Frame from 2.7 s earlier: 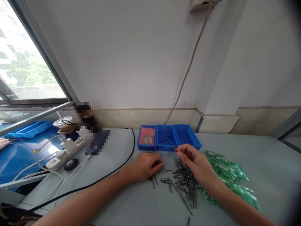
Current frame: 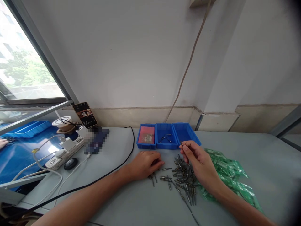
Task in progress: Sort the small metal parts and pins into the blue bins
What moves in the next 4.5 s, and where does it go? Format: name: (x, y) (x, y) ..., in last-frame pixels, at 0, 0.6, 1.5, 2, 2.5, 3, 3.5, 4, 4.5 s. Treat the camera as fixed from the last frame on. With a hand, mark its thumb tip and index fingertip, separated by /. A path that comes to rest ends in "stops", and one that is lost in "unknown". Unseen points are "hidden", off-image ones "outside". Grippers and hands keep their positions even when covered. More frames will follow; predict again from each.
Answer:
right hand: (183, 144)/(180, 148) (182, 144)/(180, 149) (181, 145)/(179, 149) (178, 148)/(180, 150) (179, 148)/(180, 151) (180, 146)/(177, 149) (178, 147)/(177, 151) (178, 147)/(178, 152) (180, 146)/(177, 154)

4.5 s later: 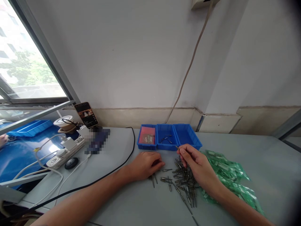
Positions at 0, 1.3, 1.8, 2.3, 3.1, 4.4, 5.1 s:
right hand: (180, 147)/(178, 155) (179, 149)/(179, 153) (179, 148)/(176, 154) (178, 150)/(178, 153) (178, 150)/(177, 153) stops

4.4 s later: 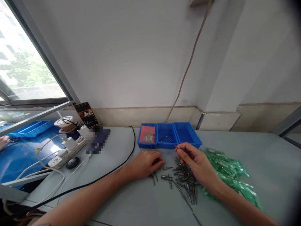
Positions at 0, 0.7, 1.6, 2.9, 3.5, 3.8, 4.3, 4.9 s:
small metal pin: (175, 146) (175, 148) (173, 153) (174, 149) (176, 141) hidden hidden hidden
small stepped metal pin: (167, 168) (167, 168) (167, 168) (167, 168) (167, 168) (167, 168) (168, 162) (172, 151)
right hand: (177, 148)/(176, 151) (176, 149)/(176, 154) (175, 153)/(176, 156) (176, 150)/(177, 156) (177, 143)/(178, 149) (172, 155)/(173, 155) (172, 161)/(172, 167) (176, 152)/(173, 155)

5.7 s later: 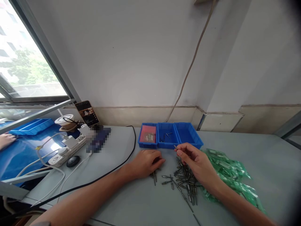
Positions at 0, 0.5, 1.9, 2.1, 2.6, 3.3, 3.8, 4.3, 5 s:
small stepped metal pin: (176, 148) (176, 148) (178, 146) (177, 146) (178, 146) (174, 151) (179, 146) (173, 154) (178, 145)

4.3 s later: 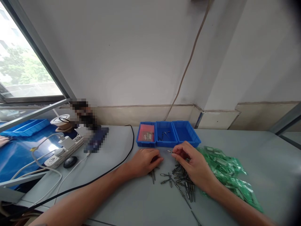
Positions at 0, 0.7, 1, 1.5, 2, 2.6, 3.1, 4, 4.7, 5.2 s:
small stepped metal pin: (171, 152) (176, 143) (173, 146) (174, 141) hidden hidden hidden hidden hidden hidden
thin metal pin: hidden hidden hidden hidden hidden (168, 165) (174, 146) (178, 145) (174, 144) hidden
right hand: (174, 153)/(173, 154) (178, 145)/(176, 150) (174, 147)/(177, 154) (176, 142)/(179, 152) (170, 178)/(170, 166) (172, 163)/(173, 169) (177, 147)/(173, 150) (179, 144)/(176, 147) (176, 146)/(177, 153) (175, 146)/(175, 146)

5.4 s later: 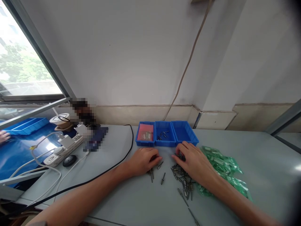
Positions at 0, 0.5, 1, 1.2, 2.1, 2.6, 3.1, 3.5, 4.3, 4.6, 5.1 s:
short steel pin: hidden (173, 158) (177, 147) (175, 147) (172, 146) (176, 143) (171, 149) (175, 142) stops
right hand: (175, 155)/(179, 157) (177, 156)/(177, 161) (178, 146)/(174, 149) (176, 147)/(171, 146) (174, 147)/(175, 149) (176, 142)/(173, 146) (174, 149)/(173, 152) (177, 142)/(175, 148) (176, 143)/(179, 146) (177, 143)/(177, 144) (177, 143)/(172, 146)

